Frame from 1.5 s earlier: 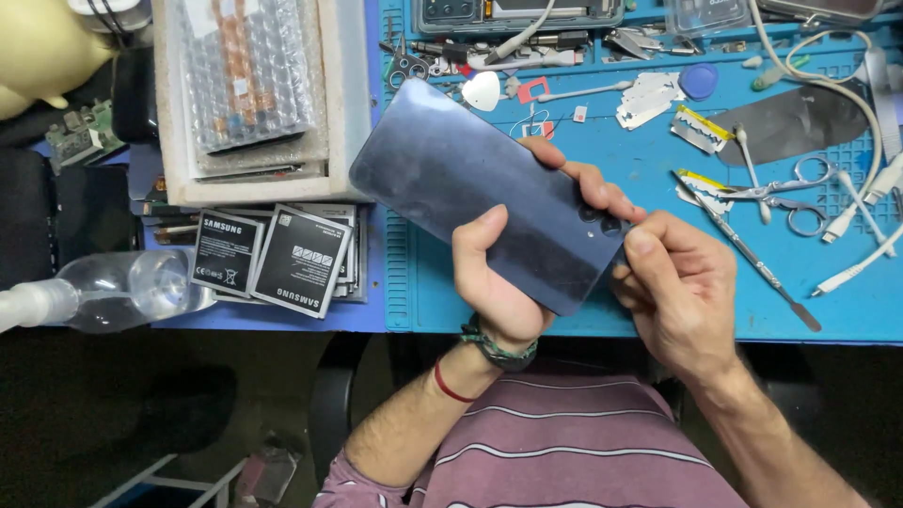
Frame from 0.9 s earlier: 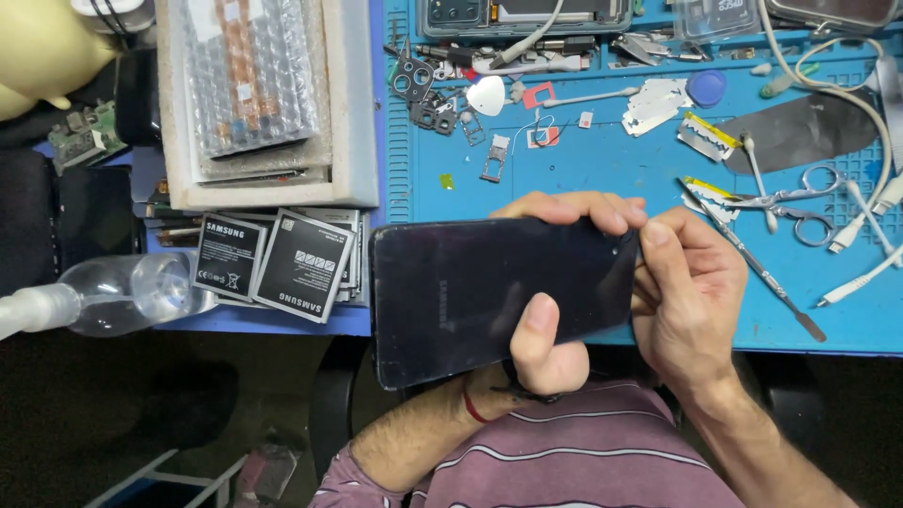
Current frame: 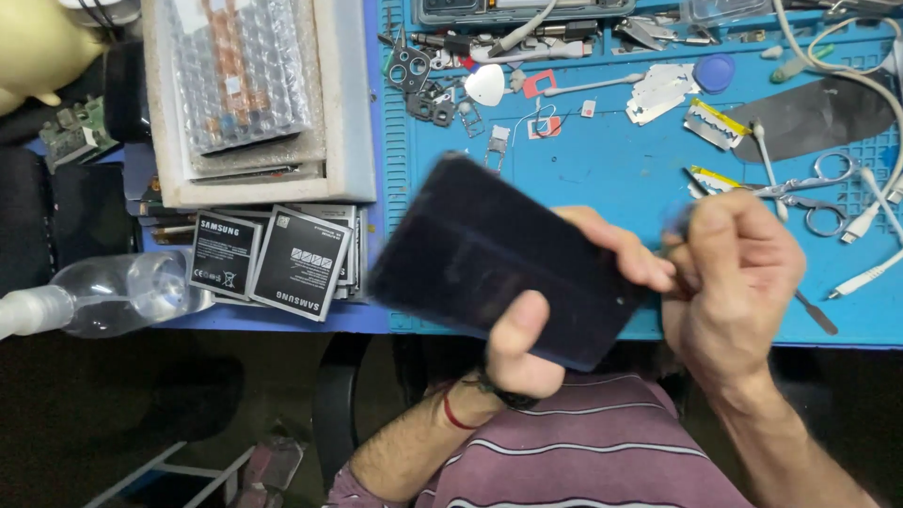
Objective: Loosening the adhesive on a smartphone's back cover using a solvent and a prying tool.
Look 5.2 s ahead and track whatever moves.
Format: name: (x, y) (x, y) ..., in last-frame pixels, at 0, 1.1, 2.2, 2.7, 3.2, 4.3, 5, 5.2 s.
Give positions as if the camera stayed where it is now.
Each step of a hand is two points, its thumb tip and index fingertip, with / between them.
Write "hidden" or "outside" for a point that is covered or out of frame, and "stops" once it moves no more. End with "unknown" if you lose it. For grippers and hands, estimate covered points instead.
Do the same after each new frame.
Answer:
dark blue Samsung smartphone: (508, 262) (449, 206) (475, 240) (480, 201) (481, 194) (502, 170) (504, 177) (507, 169)
thin dark plastic prying strip: (677, 226) (623, 227) (629, 249) (646, 248) (632, 247) (632, 254) stops
left hand: (539, 302)/(615, 244) (428, 214)/(493, 149) (489, 263)/(557, 186) (462, 222)/(554, 150) (416, 259)/(573, 121) (420, 221)/(598, 147) (408, 207)/(592, 146) (416, 210)/(606, 143)
right hand: (710, 209)/(690, 241) (629, 230)/(599, 208) (628, 235)/(637, 246) (665, 225)/(644, 233) (641, 234)/(627, 260) (642, 246)/(631, 276) (643, 256)/(627, 284) (648, 249)/(632, 280)

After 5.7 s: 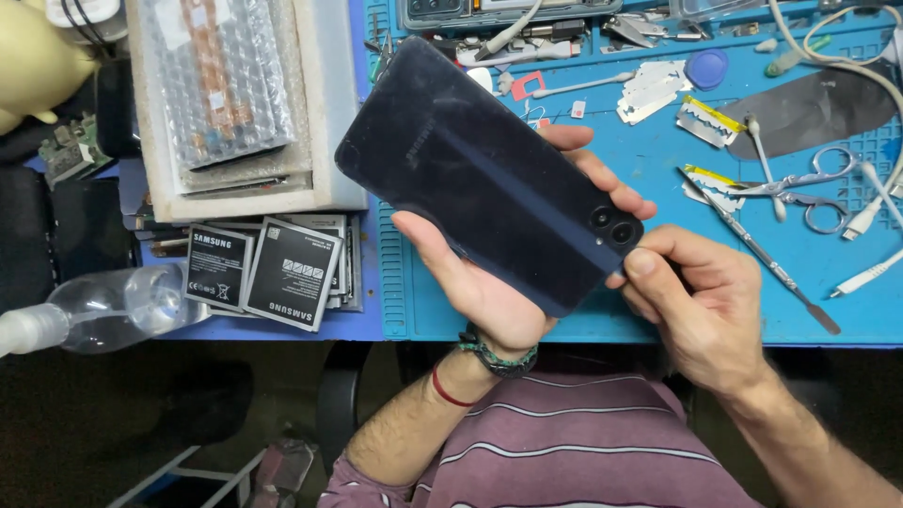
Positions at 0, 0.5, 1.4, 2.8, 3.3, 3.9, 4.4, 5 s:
dark blue Samsung smartphone: (488, 179) (475, 175) (469, 191) (485, 157) (498, 150) (492, 200) (529, 176) (528, 155)
thin dark plastic prying strip: (625, 257) (605, 265) (615, 255) (612, 258) (607, 260) (609, 257) (587, 265) (585, 269)
left hand: (394, 224)/(587, 140) (400, 240)/(574, 146) (389, 259)/(569, 143) (404, 189)/(603, 152) (426, 164)/(610, 155) (409, 236)/(602, 166) (455, 156)/(620, 185) (465, 101)/(601, 158)
right hand: (633, 252)/(617, 284) (609, 257)/(608, 292) (628, 249)/(614, 264) (626, 250)/(622, 276) (620, 252)/(614, 280) (624, 248)/(616, 278) (592, 262)/(578, 278) (591, 263)/(600, 296)

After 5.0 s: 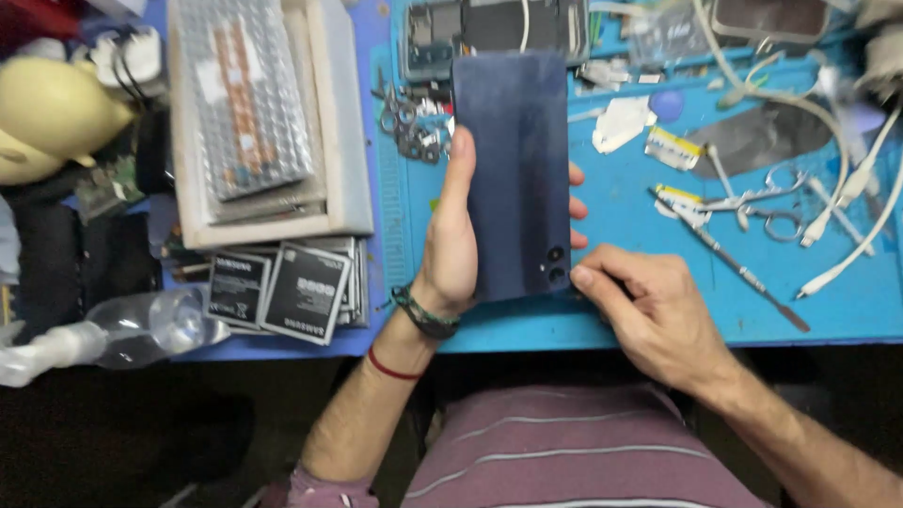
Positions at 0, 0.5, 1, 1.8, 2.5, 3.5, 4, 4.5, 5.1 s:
dark blue Samsung smartphone: (515, 176) (490, 180) (490, 183) (513, 168) (528, 163) (521, 182) (517, 181) (501, 182) (508, 173)
thin dark plastic prying strip: (573, 278) (594, 268) (604, 259) (598, 273) (599, 270) (603, 279) (605, 271) (597, 267) (613, 252)
left hand: (458, 133)/(579, 177) (429, 180)/(552, 155) (424, 190)/(554, 164) (449, 154)/(581, 162) (469, 158)/(590, 166) (459, 161)/(590, 181) (453, 153)/(584, 173) (432, 156)/(564, 168) (441, 164)/(572, 155)
right hand: (578, 272)/(587, 302) (603, 252)/(604, 283) (615, 241)/(614, 274) (606, 257)/(609, 291) (609, 253)/(614, 287) (608, 266)/(618, 302) (611, 258)/(615, 292) (605, 257)/(611, 283) (624, 236)/(617, 261)

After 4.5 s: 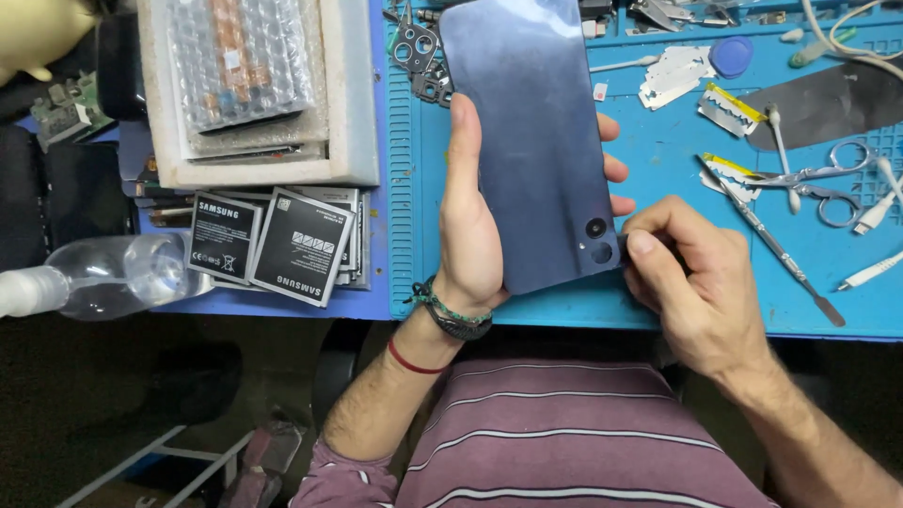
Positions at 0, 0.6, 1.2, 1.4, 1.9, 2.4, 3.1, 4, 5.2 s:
dark blue Samsung smartphone: (533, 141) (543, 130) (540, 137) (564, 132) (563, 145) (535, 151) (536, 165) (505, 103) (486, 170)
thin dark plastic prying strip: (625, 246) (645, 229) (623, 250) (610, 261) (622, 264) (647, 242) (660, 234) stops
clear plastic spray bottle: (96, 278) (96, 278) (96, 278) (96, 278) (96, 278) (96, 278) (96, 278) (106, 414) (858, 318)
left hand: (455, 103)/(609, 130) (465, 114)/(621, 114) (465, 109)/(622, 138) (504, 110)/(624, 145) (493, 120)/(629, 149) (454, 145)/(597, 112) (472, 120)/(590, 146) (444, 125)/(561, 59) (431, 180)/(524, 103)
right hand: (637, 236)/(637, 264) (659, 213)/(646, 240) (631, 236)/(634, 277) (616, 251)/(620, 283) (629, 248)/(630, 284) (660, 219)/(654, 262) (592, 157)/(575, 64) outside (863, 307)/(781, 231)

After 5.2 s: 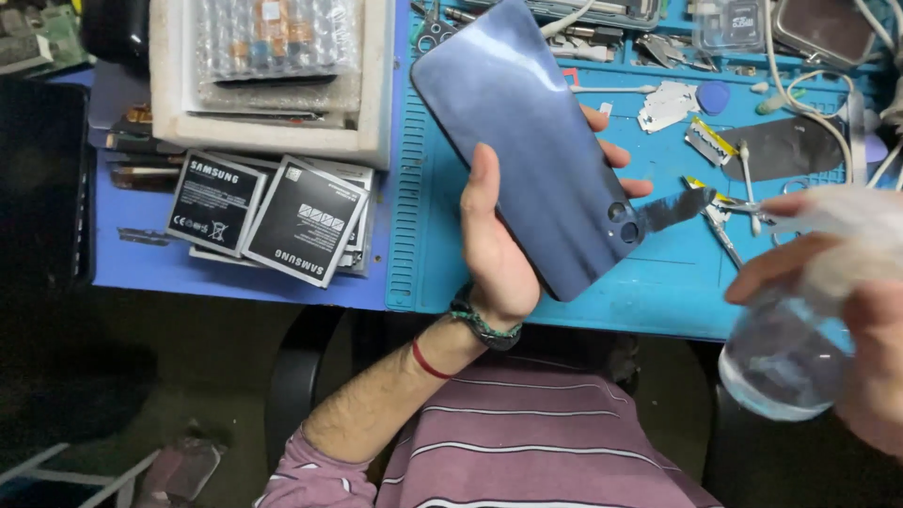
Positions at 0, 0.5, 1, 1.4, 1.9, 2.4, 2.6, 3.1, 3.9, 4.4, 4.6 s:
dark blue Samsung smartphone: (531, 150) (553, 99) (570, 62) (564, 106) (555, 129) (543, 157) (557, 152) (563, 150) (580, 152) (589, 165) (595, 166)
thin dark plastic prying strip: (674, 210) (674, 210) (674, 210) (674, 210) (674, 210) (674, 210) (673, 234) (695, 236) (704, 246) (701, 258) (701, 256)
clear plastic spray bottle: (811, 322) (418, 194) (224, 211) (40, 227) (63, 233) (82, 238) stops
left hand: (481, 151)/(571, 92) (499, 185)/(525, 174) (586, 145)/(601, 131) (563, 157)/(564, 184) (485, 149)/(537, 143) (471, 133)/(579, 97) (491, 130)/(606, 120) (496, 127)/(619, 125) (519, 118)/(617, 99) (530, 118)/(645, 136) (535, 117)/(656, 143)
right hand: (831, 304)/(752, 244) (518, 150)/(468, 84) unknown

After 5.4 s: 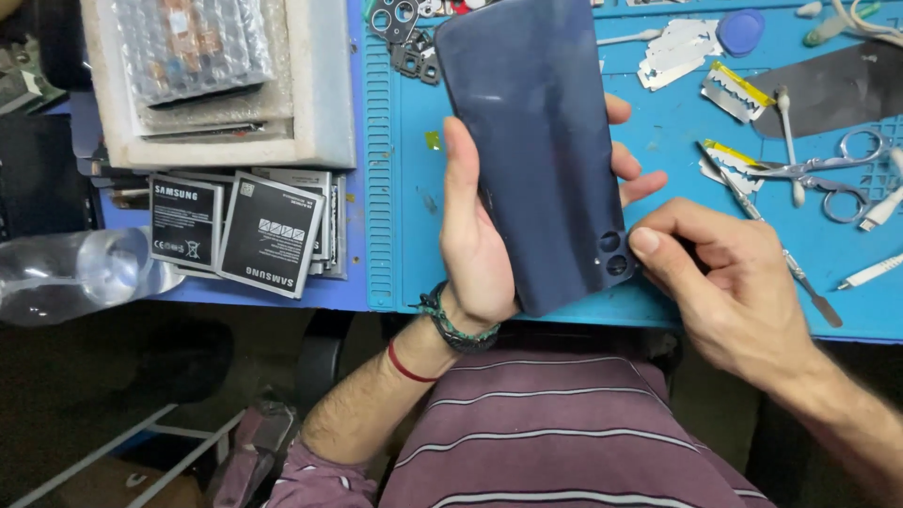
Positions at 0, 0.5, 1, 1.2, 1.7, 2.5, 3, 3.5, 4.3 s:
dark blue Samsung smartphone: (536, 155) (537, 164) (530, 161) (535, 160) (538, 160) (537, 163) (541, 161) (543, 161) (556, 172)
thin dark plastic prying strip: (683, 250) (679, 263) (635, 267) (637, 267) (637, 273) (636, 269) (651, 254) (647, 252) (637, 262)
left hand: (452, 129)/(604, 107) (452, 131)/(612, 126) (436, 127)/(584, 78) (445, 128)/(597, 101) (448, 124)/(609, 114) (452, 129)/(616, 126) (452, 123)/(615, 113) (455, 134)/(613, 122) (474, 130)/(640, 145)
right hand: (640, 235)/(644, 273) (643, 252)/(654, 288) (646, 250)/(655, 296) (649, 251)/(653, 284) (649, 264)/(652, 290) (641, 259)/(651, 291) (660, 234)/(659, 274) (654, 234)/(656, 274) (651, 244)/(657, 281)

